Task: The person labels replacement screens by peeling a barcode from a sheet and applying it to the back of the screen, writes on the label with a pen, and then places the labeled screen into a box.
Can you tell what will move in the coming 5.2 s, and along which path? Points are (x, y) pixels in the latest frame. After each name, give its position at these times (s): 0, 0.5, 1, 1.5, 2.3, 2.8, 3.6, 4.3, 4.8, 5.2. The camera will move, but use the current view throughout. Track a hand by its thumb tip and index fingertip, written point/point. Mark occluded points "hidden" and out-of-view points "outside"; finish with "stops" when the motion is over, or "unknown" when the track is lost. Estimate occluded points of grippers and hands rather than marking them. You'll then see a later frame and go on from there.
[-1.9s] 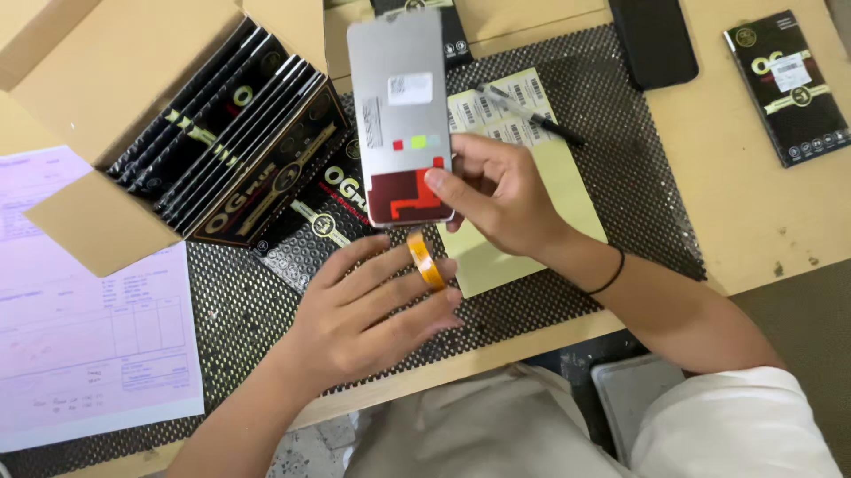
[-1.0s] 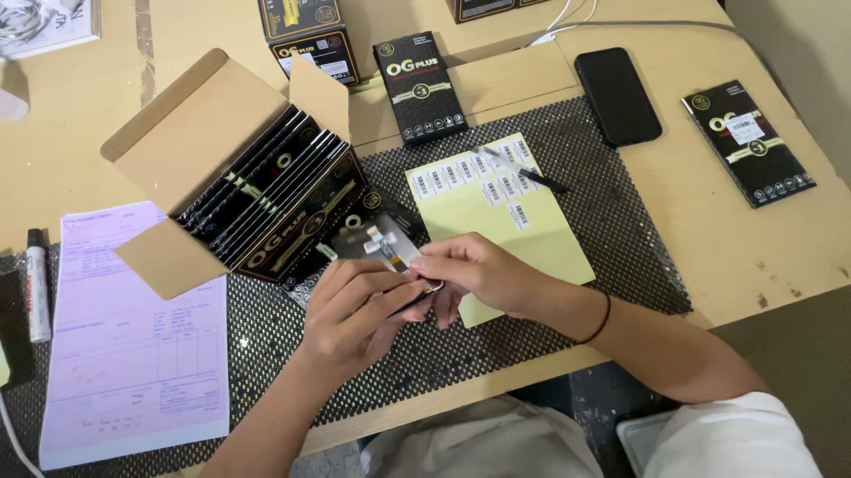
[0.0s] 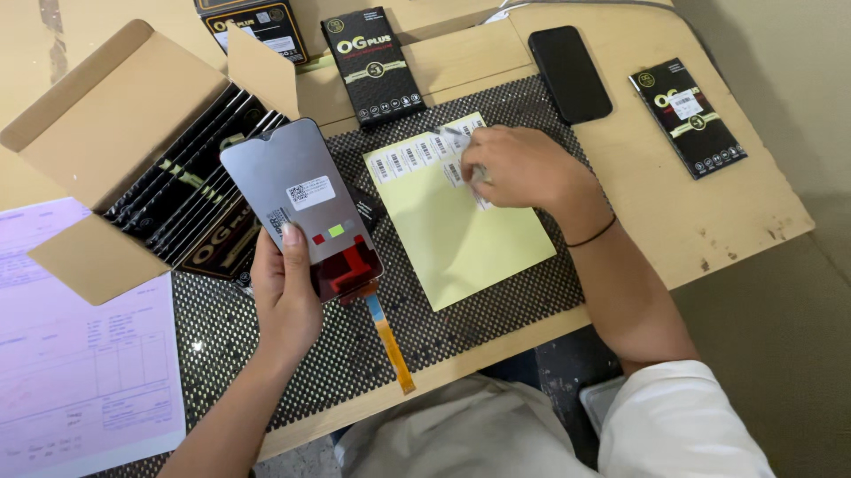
phone screen with grey back and orange flex cable: (302, 208) (308, 208) (306, 208) (315, 214) (359, 228) (346, 248) (323, 232) (349, 252) stops
black and clear pen: (452, 131) (452, 131) (452, 131) (452, 131) (452, 131) (452, 131) (506, 147) (454, 243) (453, 250) (457, 254)
small white barcode label: (481, 199) (477, 197) (480, 195) (467, 187) (345, 245) (346, 259) (327, 237) (346, 252) (350, 256) (352, 255)
left hand: (287, 229)/(308, 202) (288, 224)/(320, 212) (292, 227)/(316, 204) (300, 232)/(319, 197) (348, 259)/(345, 212) (361, 250)/(359, 243) (348, 244)/(314, 216) (361, 278)/(334, 232) (365, 281)/(341, 241) (367, 281)/(335, 237)
right hand: (477, 185)/(475, 181) (480, 197)/(474, 188) (482, 193)/(477, 187) (478, 179)/(483, 172) (373, 224)/(397, 221) (376, 233)/(369, 212) (456, 161)/(482, 164) (385, 231)/(416, 247) stops

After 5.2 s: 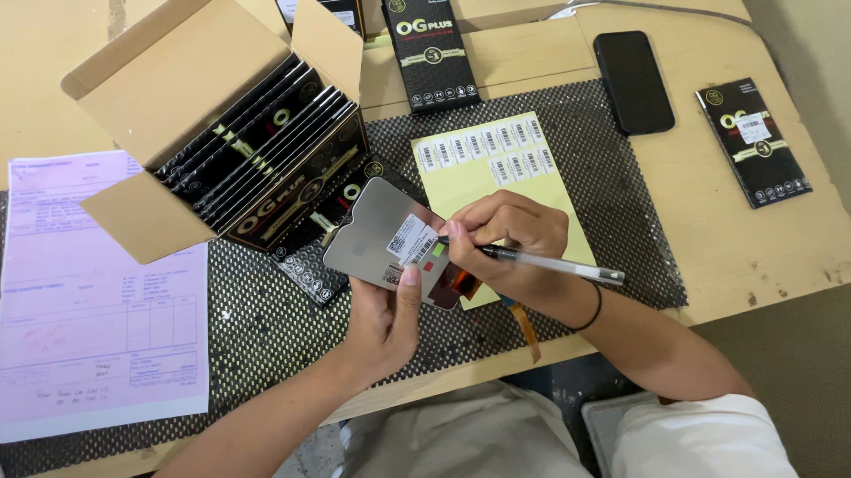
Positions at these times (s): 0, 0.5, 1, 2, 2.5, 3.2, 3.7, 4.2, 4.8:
phone screen with grey back and orange flex cable: (399, 243) (399, 242) (398, 243) (399, 236) (430, 243) (494, 110) (474, 120) hidden hidden
black OG Plus sleeve: (316, 259) (316, 259) (316, 259) (316, 259) (316, 259) (399, 244) (372, 240) (380, 214) (258, 86)
black and clear pen: (535, 260) (534, 268) (540, 267) (526, 155) (574, 191) stops
small white barcode label: (419, 247) (419, 246) (420, 247) (410, 231) (442, 244) (502, 114) (466, 137) hidden hidden
left hand: (411, 272)/(386, 224) (407, 268)/(384, 222) (406, 272)/(389, 230) (389, 230)/(391, 211) (421, 245)/(429, 210) (435, 269)/(390, 185) (422, 243)/(362, 172) (408, 232)/(348, 155) (223, 100)/(227, 91)
right hand: (446, 222)/(473, 249) (447, 221)/(473, 252) (449, 219)/(478, 248) (504, 175)/(522, 154) (464, 180)/(437, 149) (570, 78)/(559, 50) (535, 105)/(530, 70) (429, 206)/(415, 175) (447, 201)/(441, 157)

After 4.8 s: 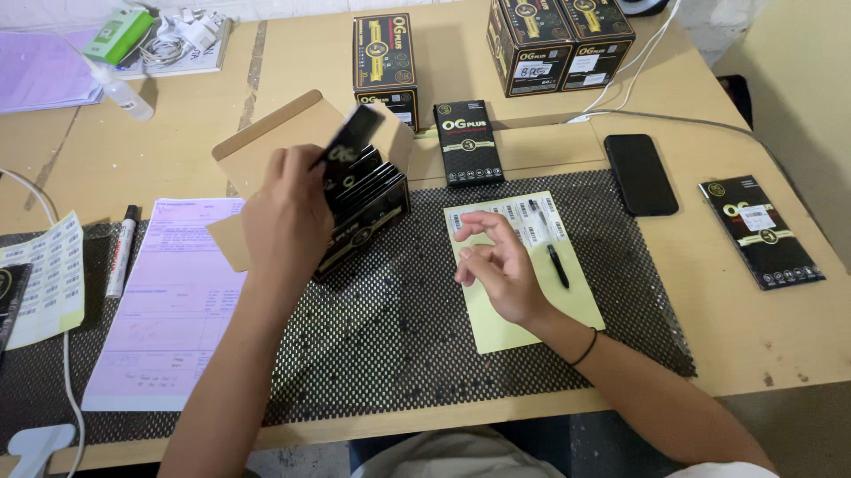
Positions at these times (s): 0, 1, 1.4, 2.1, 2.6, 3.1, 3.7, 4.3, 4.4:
black OG Plus sleeve: (468, 142) (468, 142) (469, 132) (410, 268) (445, 283) (430, 269) (376, 266) stops
phone screen with grey back and printed front film: hidden hidden hidden hidden hidden (513, 204) (460, 240) (456, 239) (438, 222)
left hand: (317, 166)/(320, 160) (370, 229)/(348, 199) (369, 233)/(346, 197) (452, 330)/(360, 221) (457, 313)/(461, 267) (447, 302)/(429, 244) (427, 277)/(438, 262) (455, 292)/(449, 266) (441, 280)/(430, 256)
right hand: (466, 252)/(464, 218) (475, 207)/(488, 183) (475, 153)/(506, 139) (428, 330)/(453, 320) (488, 271)/(482, 268) (570, 177)/(558, 202) (520, 212)/(513, 210) (474, 265)/(471, 268) (466, 292)/(461, 290)

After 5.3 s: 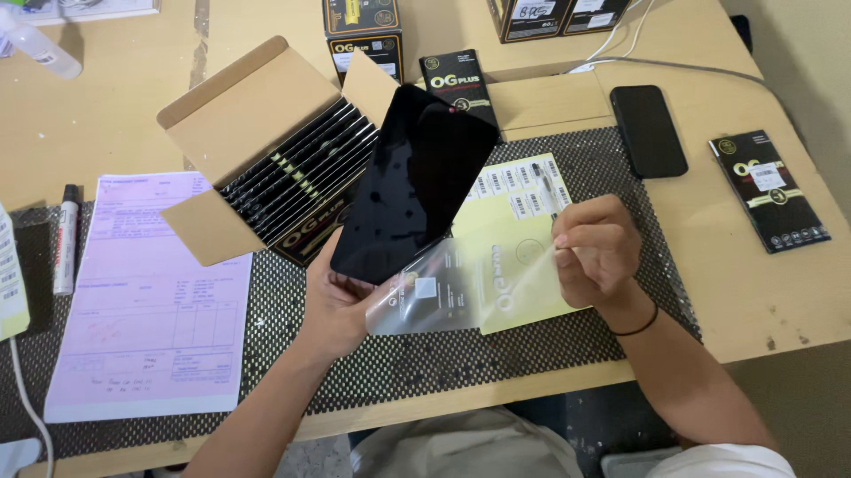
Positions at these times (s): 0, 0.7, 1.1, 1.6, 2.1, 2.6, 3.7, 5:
phone screen with grey back and printed front film: (415, 186) (419, 198) (417, 197) (418, 192) (457, 273) (453, 273) (446, 231) (437, 207)
left hand: (406, 280)/(381, 233) (420, 300)/(394, 236) (416, 300)/(393, 234) (416, 275)/(405, 222) (415, 276)/(435, 280) (391, 249)/(411, 277) (400, 247)/(428, 237) (418, 268)/(415, 221)
right hand: (559, 253)/(558, 242) (555, 257)/(552, 249) (549, 251)/(547, 243) (536, 220)/(540, 221) (534, 201)/(540, 213) (542, 227)/(550, 240) (544, 222)/(552, 225) (557, 178)/(552, 177)

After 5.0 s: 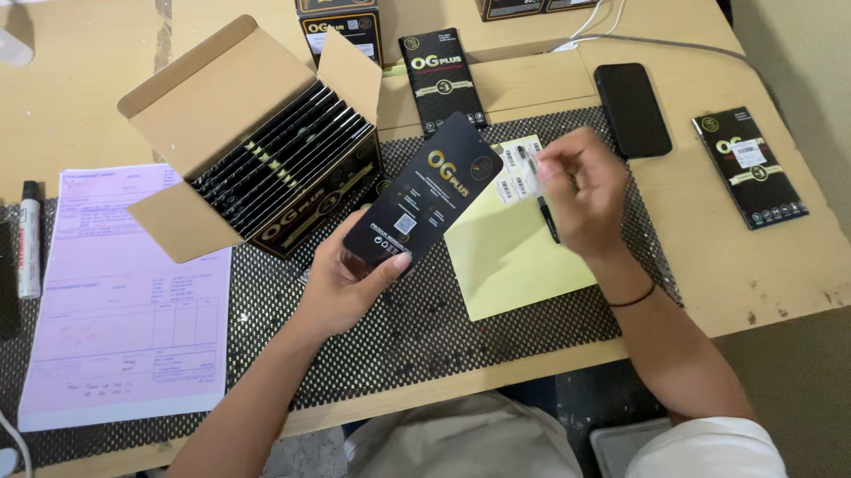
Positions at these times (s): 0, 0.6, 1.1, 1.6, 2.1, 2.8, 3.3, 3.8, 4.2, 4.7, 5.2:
phone screen with grey back and printed front film: (423, 193) (427, 195) (439, 207) (474, 252) (440, 228) (430, 220) (389, 199) (417, 219) (452, 193) (451, 186) (443, 189)
left hand: (405, 256)/(400, 207) (404, 251)/(402, 210) (409, 253)/(413, 212) (408, 275)/(440, 234) (421, 261)/(442, 236) (426, 266)/(427, 231) (405, 244)/(390, 209) (451, 303)/(417, 233) (459, 299)/(465, 281) (417, 291)/(442, 310) (468, 287)/(464, 305)
right hand: (544, 159)/(539, 158) (446, 236)/(426, 229) (537, 159)/(512, 136) (505, 231)/(517, 225) (463, 242)/(469, 166) (449, 239)/(442, 220) (442, 315)/(437, 313) (442, 274)/(435, 246) (467, 254)/(460, 233) (469, 243)/(458, 218) (458, 248)/(447, 219)

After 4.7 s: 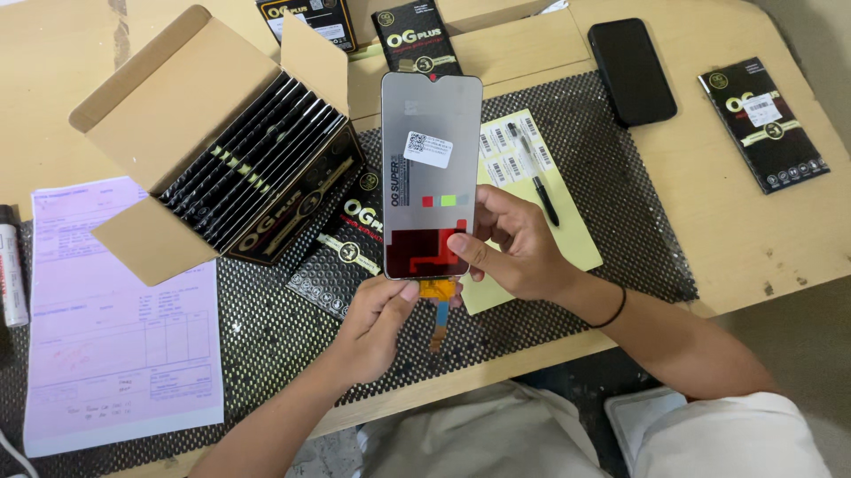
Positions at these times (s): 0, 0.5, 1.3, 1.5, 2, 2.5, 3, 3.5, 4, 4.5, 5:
phone screen with grey back and printed front film: (429, 175) (419, 182) (496, 103) (493, 97) (446, 127) (440, 135) (396, 226) (401, 243) (403, 186) (408, 204) (436, 161)
left hand: (403, 290)/(431, 308) (453, 286)/(450, 306) (448, 301)/(448, 255) (449, 312)/(452, 274) (458, 339)/(463, 328) (451, 336)/(456, 331) (412, 288)/(438, 275) (429, 284)/(433, 275) (425, 288)/(418, 247) (440, 288)/(426, 251) (409, 275)/(431, 280)
right hand: (452, 238)/(439, 212) (441, 244)/(428, 213) (500, 165)/(494, 147) (496, 154)/(491, 134) (460, 176)/(454, 159) (455, 184)/(450, 168) (426, 234)/(414, 247) (429, 251)/(417, 271) (437, 238)/(415, 221) (443, 254)/(430, 240) (457, 225)/(442, 200)

